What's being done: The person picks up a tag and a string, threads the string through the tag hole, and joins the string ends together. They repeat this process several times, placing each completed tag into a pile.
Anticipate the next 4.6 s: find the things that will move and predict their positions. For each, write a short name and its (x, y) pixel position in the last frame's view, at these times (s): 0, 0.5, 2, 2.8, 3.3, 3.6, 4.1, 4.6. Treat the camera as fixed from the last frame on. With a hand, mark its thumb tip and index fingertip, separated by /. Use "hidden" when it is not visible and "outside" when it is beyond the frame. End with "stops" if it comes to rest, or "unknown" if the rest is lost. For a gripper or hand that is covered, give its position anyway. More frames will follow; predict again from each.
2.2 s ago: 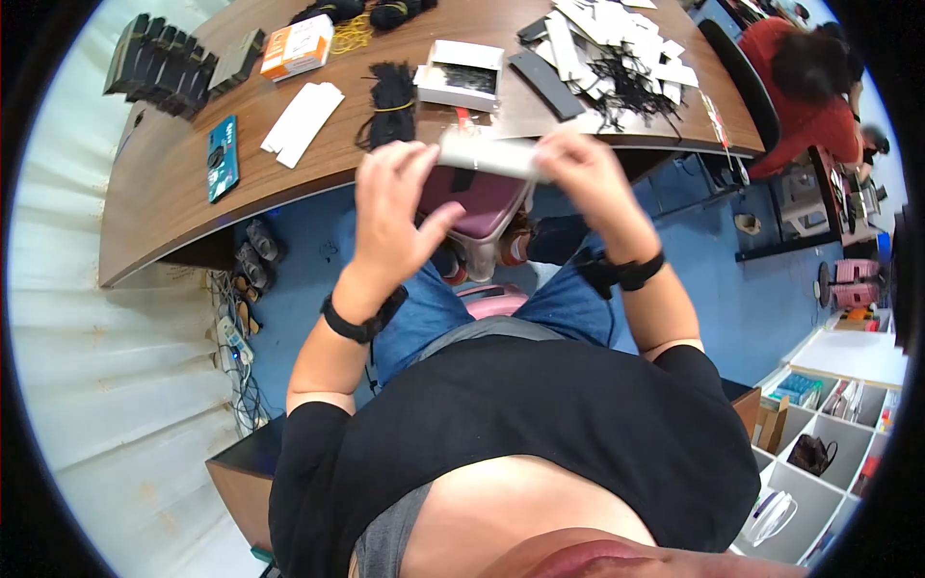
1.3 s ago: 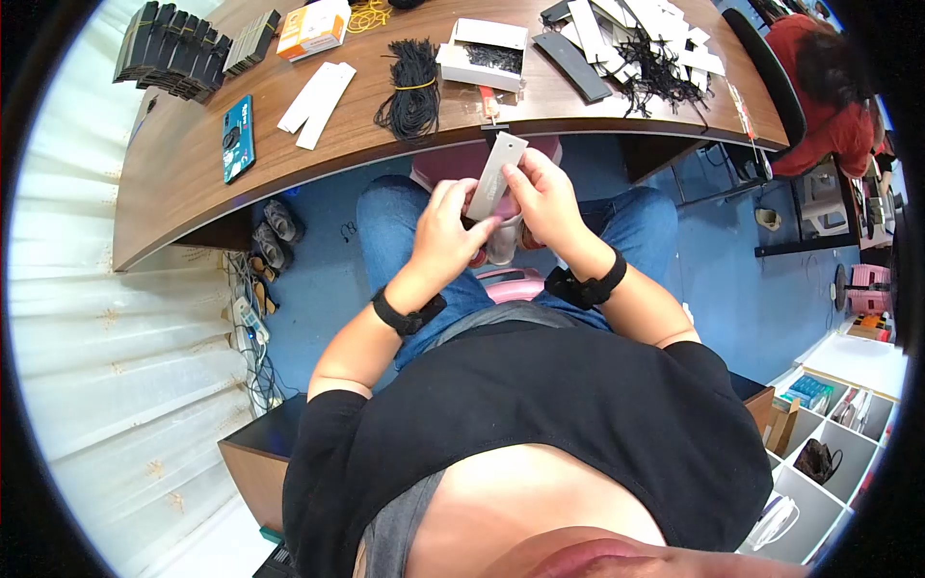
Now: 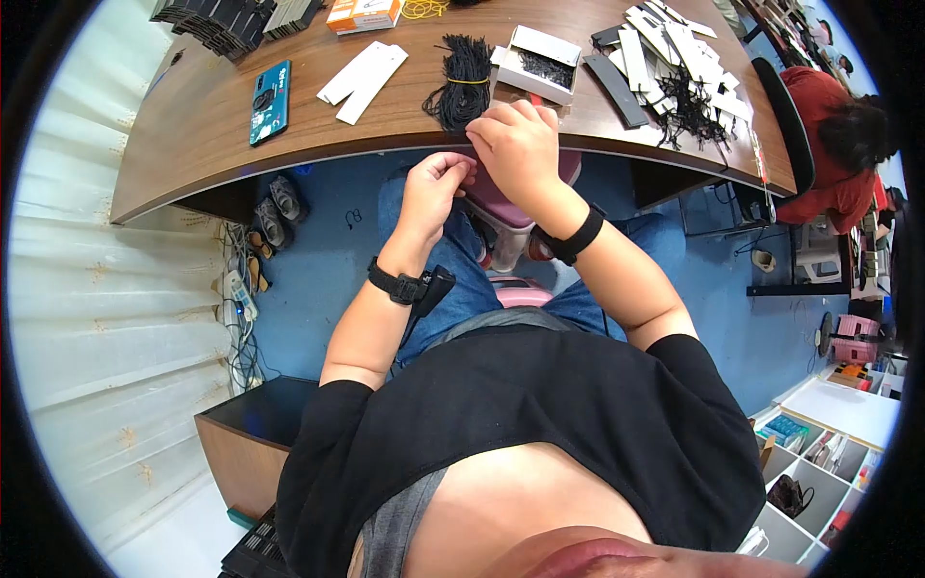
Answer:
thin black string: (470, 152) (486, 180) (509, 163) (521, 181) (538, 190) (548, 203) (531, 185) (524, 182)
left hand: (463, 163)/(475, 163) (476, 147)/(502, 151) (522, 167)/(534, 184) (537, 191)/(542, 207) (544, 194)/(547, 199) (546, 204)/(546, 195) (540, 193)/(538, 187) (537, 187)/(541, 189)
right hand: (478, 137)/(478, 132) (499, 218)/(501, 216) (554, 71)/(555, 67) (574, 149)/(553, 146) (567, 206)/(570, 158) (564, 209)/(568, 165) (561, 206)/(558, 191) (592, 186)/(585, 189)

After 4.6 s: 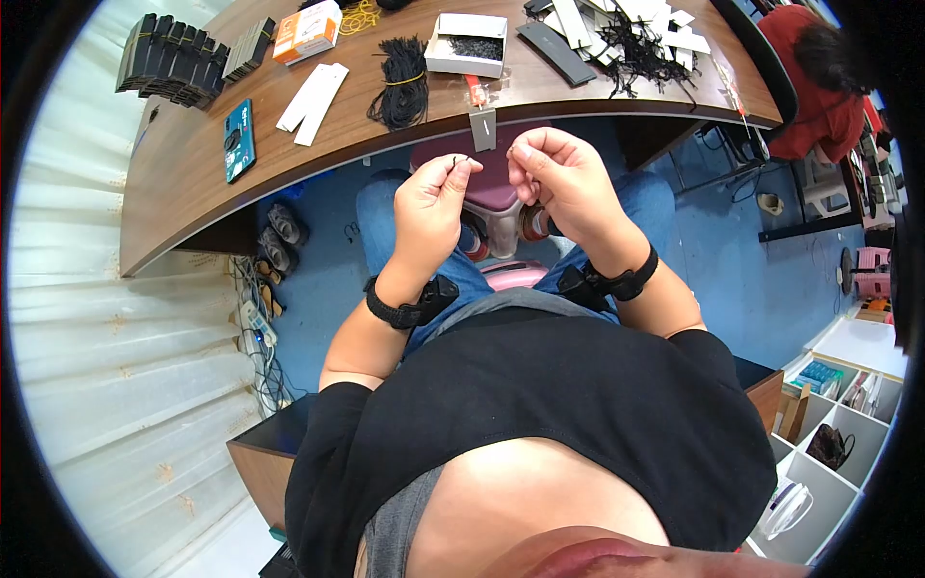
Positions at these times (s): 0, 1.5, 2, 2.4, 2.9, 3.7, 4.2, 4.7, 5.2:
thin black string: (455, 162) (486, 181) (483, 185) (477, 198) (479, 196) (479, 193) (480, 176) (477, 173) (492, 175)
left hand: (467, 164)/(476, 165) (493, 198)/(486, 208) (475, 199)/(470, 225) (481, 204)/(468, 231) (470, 207)/(462, 227) (469, 201)/(453, 223) (467, 181)/(469, 192) (454, 160)/(450, 170) (470, 177)/(468, 187)
right hand: (519, 150)/(514, 155) (493, 184)/(492, 183) (503, 167)/(486, 148) (498, 198)/(488, 186) (501, 196)/(489, 179) (498, 197)/(486, 175) (506, 177)/(508, 167) (507, 184)/(504, 176) (519, 173)/(521, 166)

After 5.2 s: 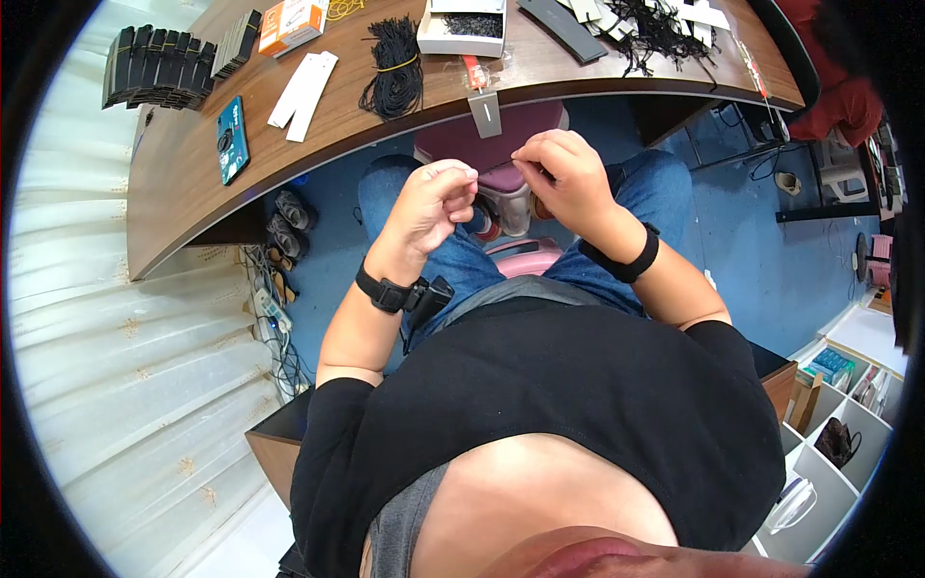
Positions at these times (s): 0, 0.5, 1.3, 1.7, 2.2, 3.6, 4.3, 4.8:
thin black string: (494, 168) (486, 174) (481, 178) (484, 180) (481, 183) (488, 171) (490, 169) (506, 175)
left hand: (470, 170)/(469, 181) (495, 181)/(497, 171) (496, 176)/(492, 173) (487, 183)/(488, 176) (493, 186)/(489, 178) (477, 170)/(486, 170) (484, 173)/(487, 165) (498, 184)/(500, 178)
right hand: (524, 164)/(526, 158) (514, 179)/(513, 168) (504, 180)/(508, 169) (500, 169)/(504, 180) (500, 175)/(506, 185) (500, 174)/(502, 167) (508, 172)/(511, 164) (522, 176)/(518, 176)

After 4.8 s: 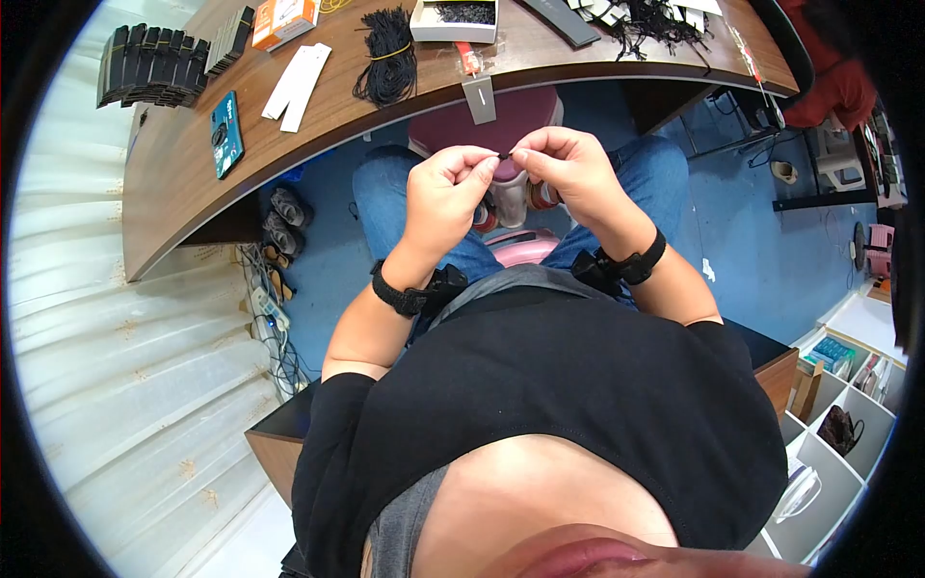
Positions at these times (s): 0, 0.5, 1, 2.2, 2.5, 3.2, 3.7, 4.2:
thin black string: (502, 156) (497, 154) (510, 170) (504, 174) (505, 175) (514, 169) stops
left hand: (494, 165)/(495, 160) (497, 157)/(501, 157) (498, 173)/(500, 172) (496, 182)/(498, 176) (492, 184)/(488, 181) (502, 177)/(505, 173) (492, 169)/(498, 166) (497, 174)/(502, 176)
right hand: (518, 157)/(514, 156) (507, 163)/(499, 150) (531, 172)/(530, 164) (512, 176)/(513, 168) (518, 179)/(520, 174) (518, 178)/(516, 166) (527, 164)/(521, 161) (535, 163)/(540, 157)

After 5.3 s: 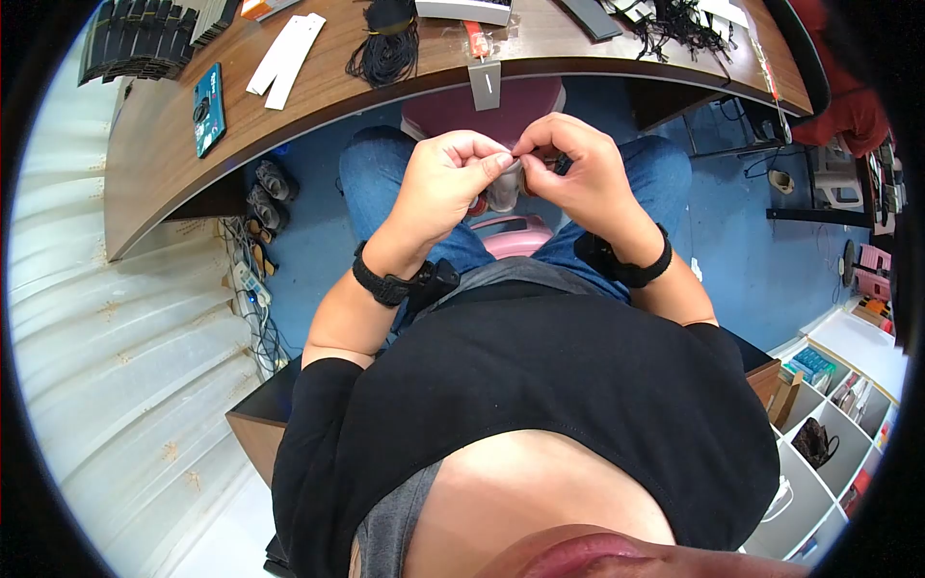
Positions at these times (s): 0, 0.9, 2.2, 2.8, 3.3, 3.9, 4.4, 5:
grey-white paper tag: (486, 87) (486, 87) (486, 87) (486, 87) (486, 87) (476, 97) (486, 116) (480, 129)
thin black string: (515, 158) (500, 133) (488, 94) (490, 95) (489, 99) (488, 102) (488, 128) (475, 126)
left hand: (505, 157)/(510, 160) (462, 131)/(464, 129) (477, 107)/(479, 98) (490, 114)/(499, 115) (491, 113)/(501, 117) (489, 114)/(501, 118) (486, 125)/(498, 132) (469, 143)/(479, 150)
right hand: (529, 162)/(526, 149) (542, 142)/(544, 137) (504, 90)/(503, 96) (503, 81)/(497, 66) (496, 80)/(497, 71) (499, 102)/(502, 90) (496, 126)/(498, 117) (488, 100)/(489, 100)

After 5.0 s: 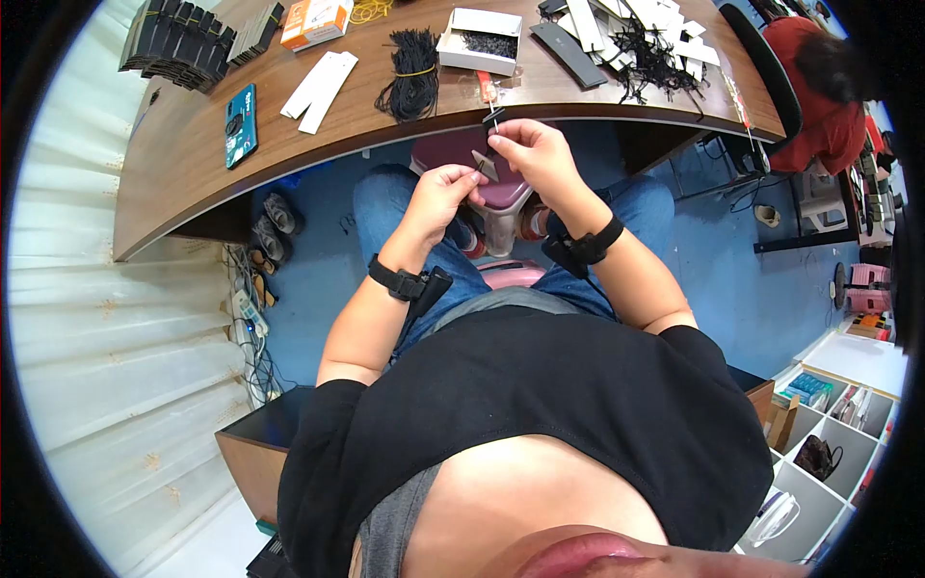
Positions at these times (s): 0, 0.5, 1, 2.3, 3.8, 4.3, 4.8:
grey-white paper tag: (486, 166) (495, 153) (497, 148) (491, 218) hidden hidden hidden
thin black string: (483, 160) (504, 140) (510, 122) (545, 158) hidden hidden hidden
grey-white paper tag: (328, 94) (328, 94) (328, 94) (328, 94) (493, 154) (496, 146) (499, 132)
left hand: (477, 176)/(485, 182) (458, 179)/(463, 186) (456, 166)/(461, 179) (508, 206)/(511, 213) (471, 180)/(468, 181) (486, 163)/(482, 168) (423, 163)/(431, 156)
right hand: (495, 138)/(495, 138) (531, 128)/(523, 131) (531, 140)/(500, 118) (570, 114)/(558, 118) (503, 158)/(499, 144) (507, 133)/(520, 124) (424, 138)/(421, 130)

